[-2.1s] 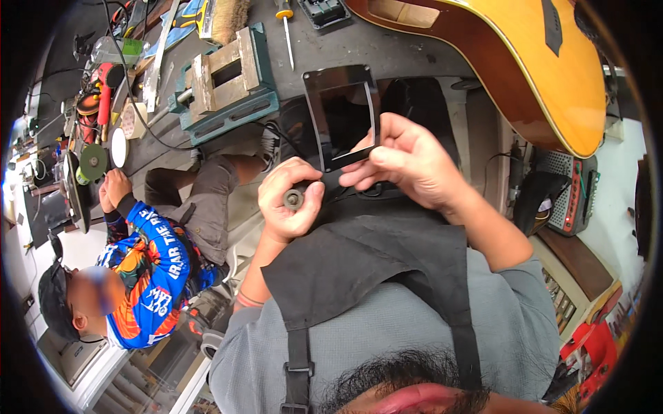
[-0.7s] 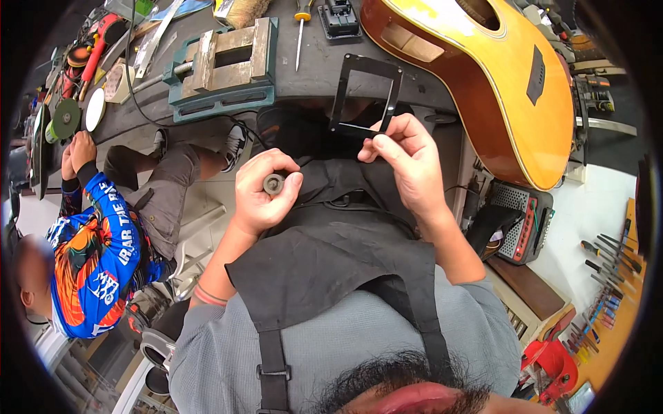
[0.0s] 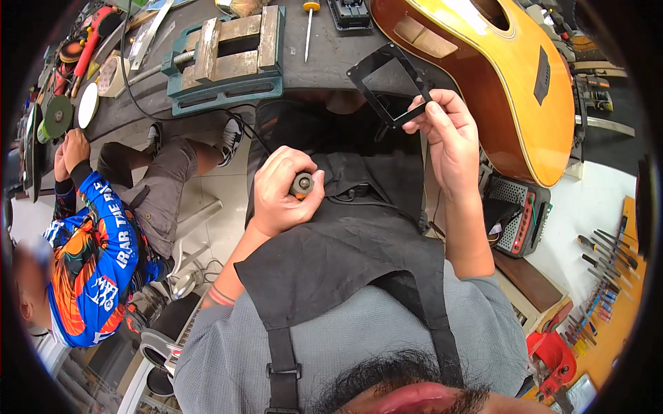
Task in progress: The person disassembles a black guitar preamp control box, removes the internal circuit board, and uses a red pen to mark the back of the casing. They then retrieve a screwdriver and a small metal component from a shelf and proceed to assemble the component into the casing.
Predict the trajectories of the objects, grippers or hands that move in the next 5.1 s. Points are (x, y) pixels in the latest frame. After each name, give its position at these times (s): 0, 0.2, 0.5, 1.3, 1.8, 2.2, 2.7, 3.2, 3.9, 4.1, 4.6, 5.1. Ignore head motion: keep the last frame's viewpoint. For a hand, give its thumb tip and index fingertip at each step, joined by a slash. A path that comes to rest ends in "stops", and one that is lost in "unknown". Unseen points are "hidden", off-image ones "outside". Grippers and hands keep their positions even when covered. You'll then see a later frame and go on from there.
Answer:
black rectangular plastic bezel frame: (390, 85) (387, 86) (383, 89) (419, 84) (427, 71) (427, 72) (430, 97) (403, 81) (417, 83) (419, 85) (416, 93) (416, 95)
orange corded rotary tool: (301, 186) (287, 185) (271, 192) (339, 100) (349, 93) (354, 90) (363, 96) (355, 109) (353, 113) (350, 112) stops
left hand: (315, 171)/(312, 168) (304, 170)/(298, 166) (288, 172)/(286, 170) (368, 91)/(371, 64) (376, 85)/(382, 46) (380, 85)/(391, 44) (392, 92)/(395, 67) (378, 71)/(371, 62) (379, 78)/(374, 62) (376, 80)/(372, 68) (375, 83)/(371, 66) (376, 85)/(373, 62)
right hand: (433, 104)/(424, 98) (432, 105)/(423, 98) (429, 109)/(417, 98) (457, 109)/(455, 96) (457, 97)/(468, 89) (456, 94)/(472, 90) (438, 87)/(449, 70) (417, 115)/(408, 102) (449, 105)/(437, 112) (453, 103)/(435, 102) (459, 100)/(435, 94) (464, 101)/(443, 84)

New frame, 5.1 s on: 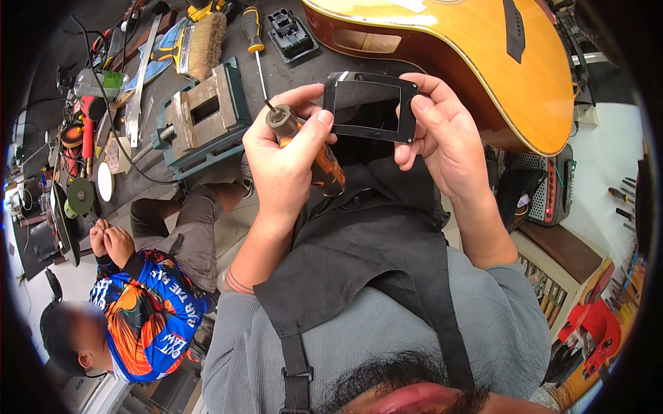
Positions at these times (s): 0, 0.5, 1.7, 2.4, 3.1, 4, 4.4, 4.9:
black rectangular plastic bezel frame: (370, 107) (366, 116) (318, 217) (299, 258) (288, 256) (285, 253) stops
orange corded rotary tool: (310, 151) (309, 157) (286, 228) (313, 244) (306, 244) (303, 240) stops
left hand: (325, 113)/(319, 89) (323, 120)/(315, 95) (304, 218)/(298, 214) (333, 235)/(330, 226) (334, 236)/(323, 228) stops
right hand: (422, 95)/(399, 82) (415, 106)/(392, 89) (362, 210)/(321, 170) (337, 246)/(300, 226) (328, 248)/(291, 227) (321, 249)/(285, 223) stops

